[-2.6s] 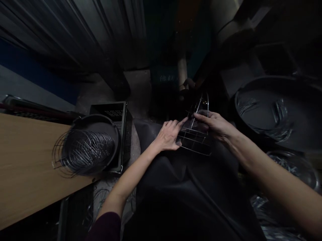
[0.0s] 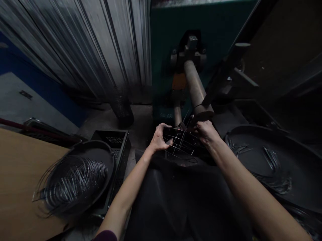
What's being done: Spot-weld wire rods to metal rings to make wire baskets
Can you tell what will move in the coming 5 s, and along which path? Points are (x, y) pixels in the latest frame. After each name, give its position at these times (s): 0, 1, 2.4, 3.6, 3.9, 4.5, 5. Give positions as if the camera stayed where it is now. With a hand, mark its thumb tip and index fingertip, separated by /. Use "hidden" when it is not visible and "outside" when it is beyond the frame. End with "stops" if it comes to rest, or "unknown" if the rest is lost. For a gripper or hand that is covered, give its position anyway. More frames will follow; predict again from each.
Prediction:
round wire basket with arched handle: (181, 142) (185, 147) (199, 239) (195, 217) (194, 211) (195, 213) (195, 206)
left hand: (171, 140)/(170, 128) (171, 145)/(168, 128) (183, 158)/(180, 163) (178, 141)/(181, 136) (176, 137)/(181, 132) (178, 135)/(179, 131) (179, 134)/(177, 133)
right hand: (188, 116)/(195, 118) (193, 110)/(201, 115) (222, 179)/(210, 167) (206, 147)/(195, 138) (203, 141)/(193, 133) (199, 138)/(193, 132) (198, 136)/(197, 135)

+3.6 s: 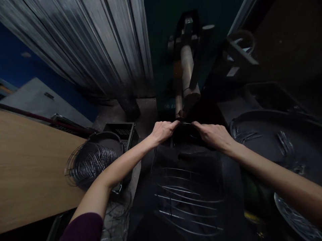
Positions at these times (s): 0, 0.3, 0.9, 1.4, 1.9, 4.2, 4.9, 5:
round wire basket with arched handle: (188, 187) (188, 183) (188, 184) (189, 179) (185, 176) (167, 133) (162, 130) (162, 130)
short metal piece: hidden hidden hidden hidden hidden (236, 164) (186, 121) (185, 122)
left hand: (175, 126)/(179, 123) (173, 123)/(178, 119) (175, 120)/(177, 118) (175, 120)/(175, 119) (173, 119)/(171, 120) (149, 129)/(153, 131) (145, 128)/(149, 130) (145, 128)/(149, 130)
right hand: (202, 130)/(192, 123) (199, 126)/(191, 119) (195, 122)/(190, 118) (194, 121)/(195, 121) (193, 119)/(195, 123) (238, 166)/(239, 168) (185, 123)/(189, 125) (184, 123)/(189, 124)

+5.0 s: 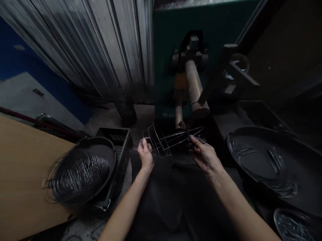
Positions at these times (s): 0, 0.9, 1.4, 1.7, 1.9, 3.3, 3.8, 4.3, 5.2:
round wire basket with arched handle: (163, 141) (160, 140) (161, 145) (169, 152) (173, 156) (168, 145) (166, 144) (163, 144) (164, 142)
short metal piece: hidden hidden hidden hidden hidden (276, 203) (215, 161) (191, 137) (188, 133)
left hand: (145, 138)/(149, 140) (144, 132)/(148, 135) (143, 141)/(148, 142) (165, 169)/(166, 166) (145, 149)/(154, 152) (150, 139)/(153, 145) (148, 139)/(152, 145) (147, 139)/(151, 144) (148, 133)/(152, 139)
right hand: (189, 136)/(193, 138) (197, 139)/(198, 140) (176, 156)/(173, 155) (179, 143)/(176, 146) (182, 167)/(178, 167) (267, 202)/(270, 203) (221, 163)/(219, 165) (193, 138)/(192, 139) (188, 133)/(192, 136)

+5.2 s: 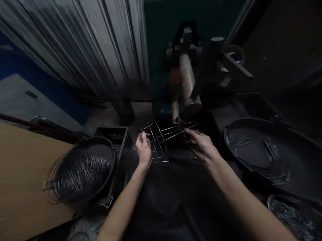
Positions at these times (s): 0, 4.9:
left hand: (144, 131)/(148, 137) (251, 202)/(258, 210)

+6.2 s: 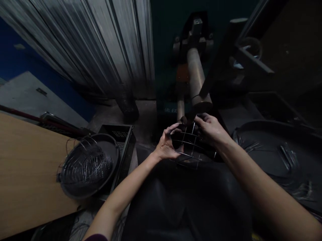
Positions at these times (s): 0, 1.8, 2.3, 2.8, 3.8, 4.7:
round wire basket: (190, 145) (183, 140) (183, 140) (183, 140) (181, 136) (184, 145)
curved wire rod: (194, 127) (198, 120) (198, 120) (198, 120) (181, 122) (191, 123)
curved wire rod: hidden (263, 171) outside (241, 115) (187, 129) (200, 128)
left hand: (184, 147)/(176, 124) (151, 159)/(142, 143) outside/(321, 182) (227, 159)/(227, 165) (171, 133)/(162, 113) (173, 146)/(174, 124)
right hand: (189, 114)/(193, 117) (268, 175)/(268, 175) outside (239, 128)/(236, 135) (189, 106)/(194, 109) (203, 108)/(205, 110)

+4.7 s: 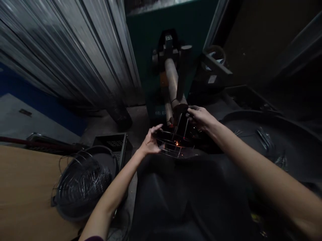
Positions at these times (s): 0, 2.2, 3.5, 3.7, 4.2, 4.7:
round wire basket: (176, 144) (189, 179) (186, 174) (188, 164) (179, 139) (176, 135)
curved wire rod: (178, 123) hidden (198, 142) (186, 134) (181, 123) hidden
curved wire rod: (187, 126) hidden (203, 143) (191, 133) (189, 118) hidden
right hand: (185, 108)/(187, 110) (204, 163)/(196, 158) (187, 160)/(191, 160) (181, 142)/(185, 142) (176, 117)/(182, 118) (174, 112)/(180, 112)

